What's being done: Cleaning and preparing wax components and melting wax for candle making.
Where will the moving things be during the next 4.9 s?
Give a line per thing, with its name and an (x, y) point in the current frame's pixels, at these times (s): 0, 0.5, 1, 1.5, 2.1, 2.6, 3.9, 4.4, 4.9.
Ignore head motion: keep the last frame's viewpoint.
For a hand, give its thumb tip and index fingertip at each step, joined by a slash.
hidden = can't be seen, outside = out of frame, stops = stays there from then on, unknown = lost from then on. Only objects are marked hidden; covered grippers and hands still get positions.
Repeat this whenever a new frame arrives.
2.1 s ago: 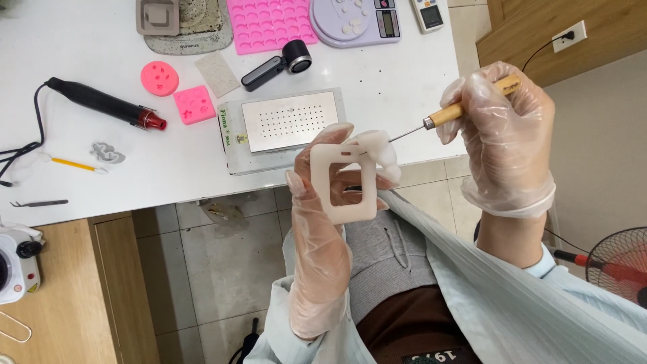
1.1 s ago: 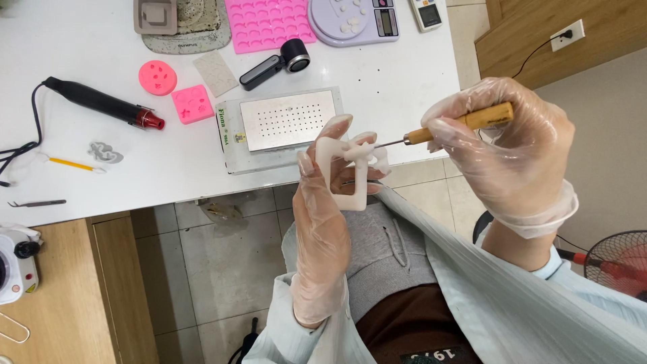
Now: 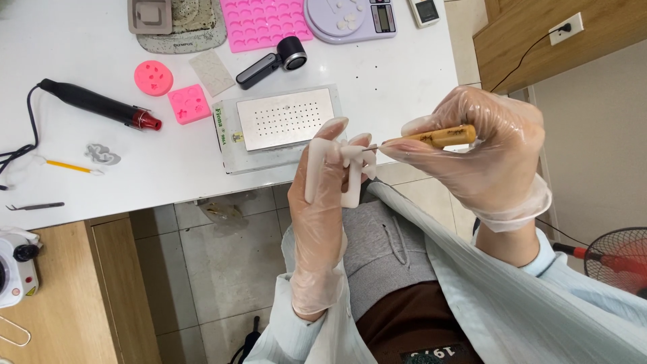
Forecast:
white square wax frame: (334, 173) (329, 170) (328, 167) (325, 166) (320, 164) (319, 165) (319, 161) (314, 161) (309, 160)
wooden-handled awl: (423, 141) (416, 132) (417, 133) (407, 136) (396, 136) (389, 136) (375, 139) (367, 146) (372, 143)
small white tissue wad: (360, 157) (356, 155) (358, 153) (351, 153) (345, 148) (342, 150) (338, 142) (326, 140) (335, 144)
left hand: (320, 156)/(339, 122) (332, 147)/(337, 120) (335, 141)/(338, 116) (329, 143)/(333, 118) (324, 143)/(325, 116) (321, 143)/(323, 118) (319, 144)/(319, 114) (330, 142)/(318, 118) (298, 143)/(307, 113)
right hand: (392, 146)/(425, 137) (386, 145)/(405, 125) (398, 146)/(401, 113) (381, 144)/(400, 121) (371, 148)/(389, 122) (362, 144)/(387, 123) (361, 146)/(376, 130) (359, 153)/(369, 137) (369, 149)/(380, 135)

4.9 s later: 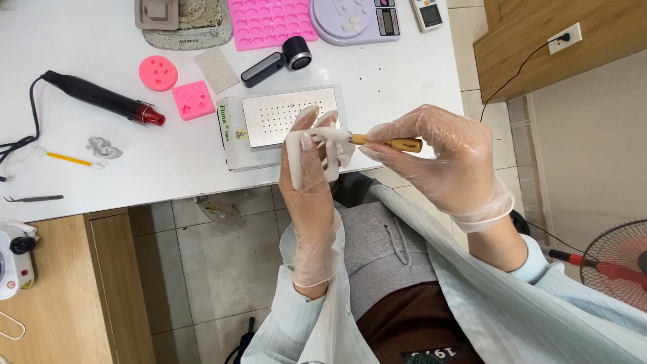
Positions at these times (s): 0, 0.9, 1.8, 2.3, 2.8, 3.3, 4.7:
white square wax frame: (312, 158) (314, 164) (283, 140) (277, 131) stops
wooden-handled awl: (376, 142) (482, 110) (418, 142) (397, 170) (405, 166) (413, 163) (433, 146)
small white tissue wad: (340, 142) (448, 107) (408, 138) (387, 175) (396, 169) (393, 168) (363, 144)
left hand: (302, 140)/(311, 111) (274, 147)/(309, 121) (296, 134)/(270, 112) (376, 185)/(367, 164) (377, 176)/(373, 162) (375, 176)/(371, 162) (319, 150)/(334, 128)
right hand: (372, 148)/(384, 134) (501, 101)/(512, 105) (428, 138)/(430, 135) (402, 171)/(404, 164) (407, 167)/(409, 161) (419, 163)/(419, 156) (399, 154)/(407, 128)

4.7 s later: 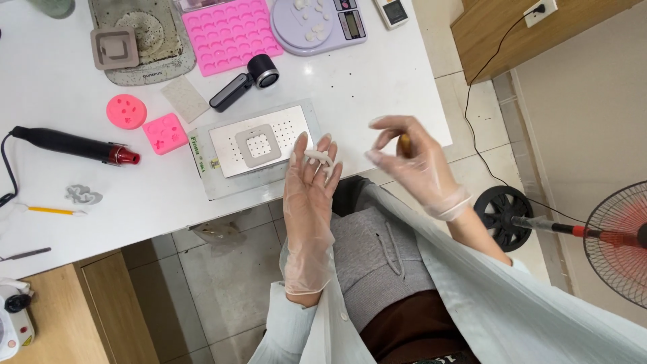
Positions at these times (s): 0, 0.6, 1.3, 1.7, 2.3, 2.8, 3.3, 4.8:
white square wax frame: (258, 146) (258, 146) (258, 146) (258, 146) (258, 146) (263, 164) (282, 170) (356, 104)
wooden-handled awl: (404, 145) (345, 146) (335, 72) (335, 95) (336, 129) (336, 156) (324, 154) (435, 66)
small white tissue wad: (318, 158) (276, 172) (282, 86) (272, 11) (249, 4) outside stops
left hand: (290, 163)/(305, 137) (285, 162)/(292, 133) (262, 168)/(241, 143) (199, 208)/(181, 191) (271, 173)/(219, 137) (278, 179)/(239, 151) (305, 188)/(257, 151) (345, 64)/(359, 89)
right hand: (372, 157)/(377, 130) (320, 162)/(316, 142) (310, 93)/(307, 74) (287, 35)/(288, 21) (284, 40)/(285, 19) (313, 163)/(314, 144) (299, 158)/(294, 155) (395, 48)/(382, 58)

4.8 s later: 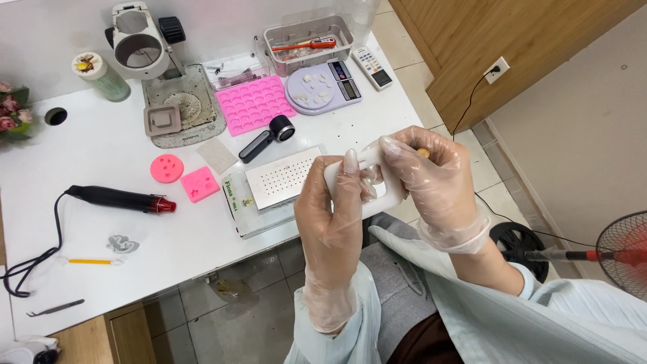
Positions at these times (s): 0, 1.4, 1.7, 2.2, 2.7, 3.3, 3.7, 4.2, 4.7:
white square wax frame: (364, 184) (353, 189) (335, 185) (297, 189) (298, 208) (263, 240) (224, 284) (171, 335) outside
wooden-handled awl: (422, 154) (410, 162) (381, 158) (376, 173) (380, 157) (299, 161) (253, 172) (244, 177) (238, 196)
left hand: (349, 161)/(362, 175) (338, 167)/(351, 177) (320, 171)/(333, 176) (279, 198)/(285, 189) (279, 210)/(280, 207) (247, 240)/(251, 238) (210, 277)/(214, 276) (157, 328)/(163, 323) outside
right hand: (389, 144)/(382, 150) (377, 158)/(371, 160) (354, 154)/(344, 156) (382, 143)/(368, 147) (370, 155)/(367, 162) (302, 164)/(297, 158) (254, 175)/(246, 164) (239, 185)/(240, 175) outside

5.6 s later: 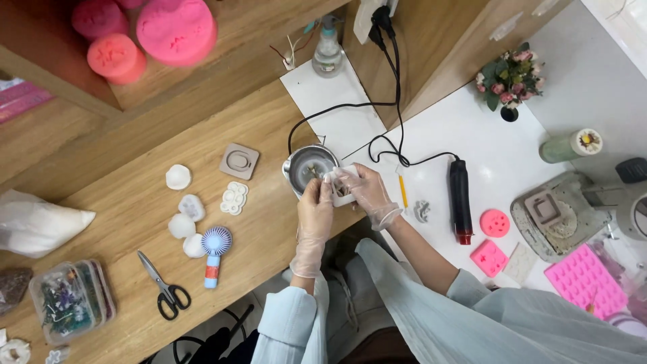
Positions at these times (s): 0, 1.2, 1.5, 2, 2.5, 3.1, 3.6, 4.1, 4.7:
white square wax frame: (344, 185) (337, 174) (337, 173) (336, 175) (330, 177) (329, 186) (329, 184) (365, 196) (356, 220)
left hand: (326, 179)/(328, 181) (323, 167)/(329, 174) (329, 175)/(329, 176) (322, 164)/(325, 169) (317, 166)/(321, 173) (321, 171)/(322, 175) (318, 168)/(321, 174) (307, 168)/(306, 177) (303, 177)/(298, 182)
right hand: (339, 169)/(341, 180) (331, 158)/(331, 162) (330, 160)/(332, 162) (328, 163)/(330, 163) (332, 159)/(330, 166) (329, 164)/(331, 170) (327, 167)/(335, 172) (357, 166)/(360, 170) (342, 207)/(351, 194)

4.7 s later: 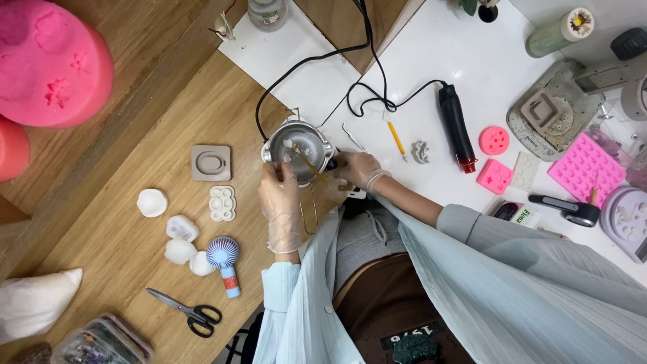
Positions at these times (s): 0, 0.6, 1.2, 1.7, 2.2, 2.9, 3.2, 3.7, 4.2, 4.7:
white square wax frame: (351, 184) (351, 179) (341, 157) (317, 173) (317, 170) (323, 175) (323, 175) (329, 174) (320, 171) (316, 170)
left hand: (284, 160)/(281, 166) (285, 162)/(286, 165) (328, 164)/(326, 157) (302, 163)/(303, 165) (303, 158)/(306, 167) (304, 156)/(306, 157) (306, 157)/(306, 165) (296, 157)/(298, 171) (298, 157)/(304, 157) (296, 158)/(297, 170)
right hand: (333, 175)/(339, 159) (337, 164)/(333, 176) (341, 118)/(332, 129) (316, 158)/(312, 157) (311, 160)/(313, 157) (314, 155)/(316, 160) (314, 158)/(321, 160) (320, 147)/(330, 160) (311, 152)/(316, 157) (311, 158)/(314, 157)

